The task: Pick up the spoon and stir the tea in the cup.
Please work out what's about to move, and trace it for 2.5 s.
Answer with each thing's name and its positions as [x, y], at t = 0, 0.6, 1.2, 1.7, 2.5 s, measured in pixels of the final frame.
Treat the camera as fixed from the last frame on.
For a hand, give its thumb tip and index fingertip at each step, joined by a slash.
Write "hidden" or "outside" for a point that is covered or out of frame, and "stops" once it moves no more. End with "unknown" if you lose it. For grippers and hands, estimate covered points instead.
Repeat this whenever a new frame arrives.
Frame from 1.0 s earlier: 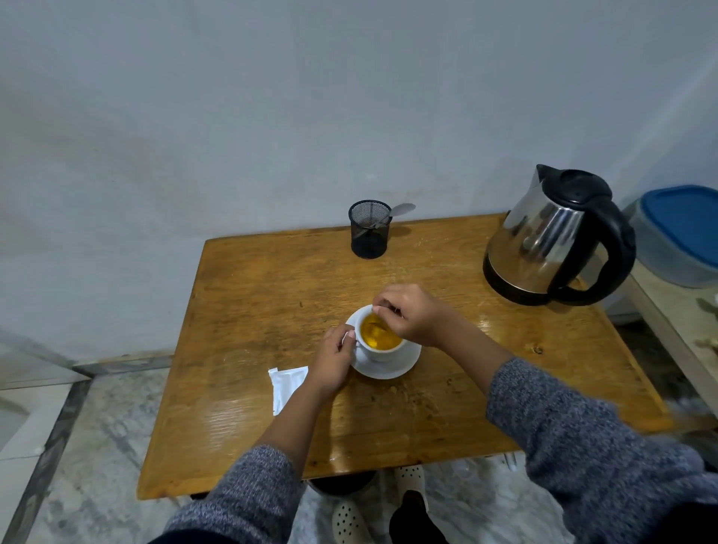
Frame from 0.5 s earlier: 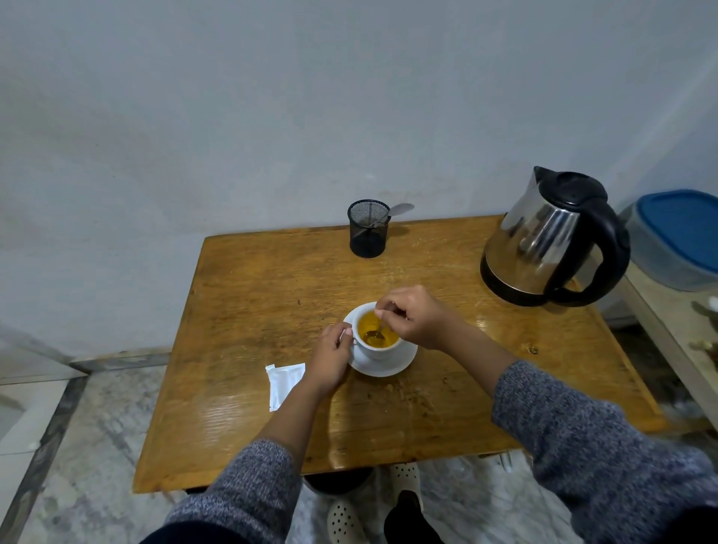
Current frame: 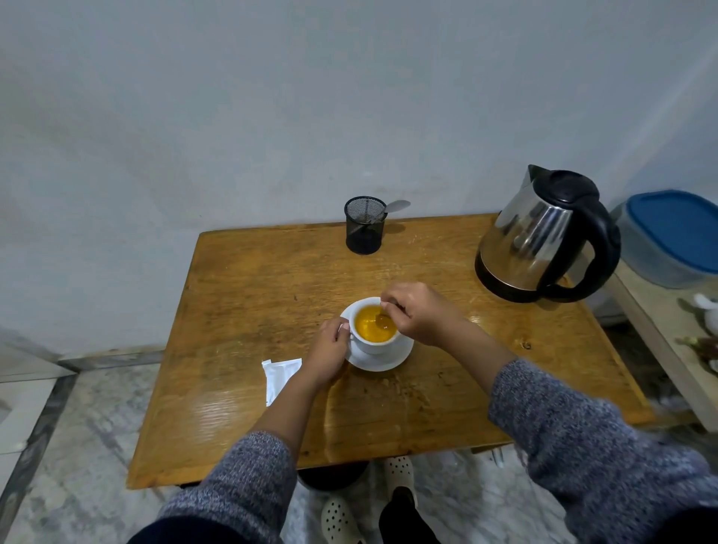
metal teaspoon: [384, 316] [374, 313] [442, 283] [439, 328] [434, 334]
left hand: [346, 323]/[356, 329] [343, 324]/[351, 323] [344, 325]/[348, 319] [343, 325]/[350, 321] [336, 375]/[322, 350]
right hand: [385, 299]/[383, 302] [380, 310]/[379, 313] [478, 281]/[475, 277] [447, 354]/[448, 342] [449, 361]/[453, 335]

